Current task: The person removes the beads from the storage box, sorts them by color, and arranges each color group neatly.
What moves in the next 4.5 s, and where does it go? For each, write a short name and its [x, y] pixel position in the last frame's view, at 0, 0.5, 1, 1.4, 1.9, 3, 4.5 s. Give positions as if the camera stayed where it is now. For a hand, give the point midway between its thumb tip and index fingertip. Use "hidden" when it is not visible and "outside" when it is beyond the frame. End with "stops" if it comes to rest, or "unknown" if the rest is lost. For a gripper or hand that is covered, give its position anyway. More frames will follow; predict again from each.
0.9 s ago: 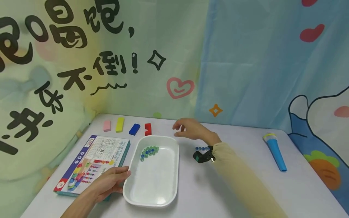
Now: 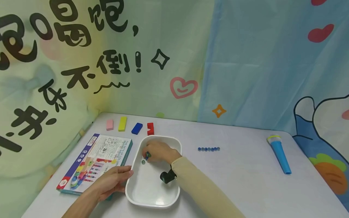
blue glass bead: [148, 154] [151, 147] [201, 134] [222, 145] [222, 147] stops
right hand: [151, 159] [156, 149] [203, 136] [224, 143] [223, 147] [223, 149] [153, 147]

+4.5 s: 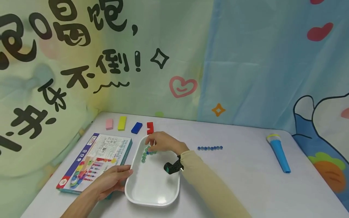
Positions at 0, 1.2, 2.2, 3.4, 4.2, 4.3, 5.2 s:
blue glass bead: hidden [151, 149] [222, 141] [224, 147] stops
right hand: [153, 147] [154, 153] [223, 140] [225, 148] [221, 138] [215, 134] [158, 150]

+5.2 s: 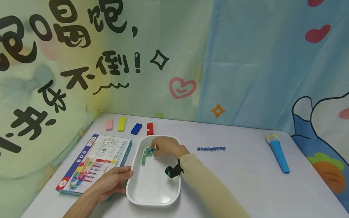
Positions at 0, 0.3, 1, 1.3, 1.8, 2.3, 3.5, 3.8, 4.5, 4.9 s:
blue glass bead: [152, 150] [152, 150] [154, 150] [163, 139] [216, 137] [228, 148] stops
right hand: [158, 150] [157, 152] [158, 153] [167, 141] [217, 138] [230, 148] [228, 148] [228, 148] [189, 134] [154, 149]

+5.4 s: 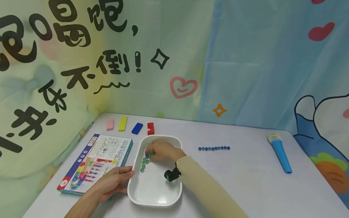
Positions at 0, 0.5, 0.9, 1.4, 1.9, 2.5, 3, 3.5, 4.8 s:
blue glass bead: [147, 156] [149, 156] [159, 145] [216, 137] [233, 148] stops
right hand: [153, 157] [153, 159] [165, 146] [218, 137] [235, 148] [234, 149] [235, 149] [208, 132] [149, 169]

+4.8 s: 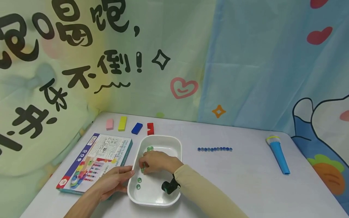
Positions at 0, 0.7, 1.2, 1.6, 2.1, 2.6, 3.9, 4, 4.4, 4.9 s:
green glass bead: [143, 170] [182, 147] [200, 166] stops
green glass bead: [140, 180] [140, 180] [140, 180] [140, 180] [140, 180] [140, 180] [139, 180] [139, 179] [143, 165] [194, 149]
right hand: [148, 169] [186, 149] [204, 164] [204, 166] [204, 166] [185, 153] [146, 178] [146, 178] [151, 164] [196, 150]

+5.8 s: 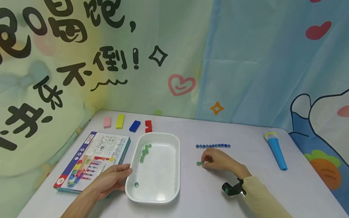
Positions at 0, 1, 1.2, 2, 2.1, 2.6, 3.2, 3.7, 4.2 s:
green glass bead: [136, 185] [136, 185] [136, 185] [137, 183] [137, 183] [157, 154] [207, 159] [205, 163] [206, 163]
right hand: [206, 163] [163, 153] [147, 166] [144, 181] [145, 179] [164, 155] [212, 157] [211, 163] [211, 163]

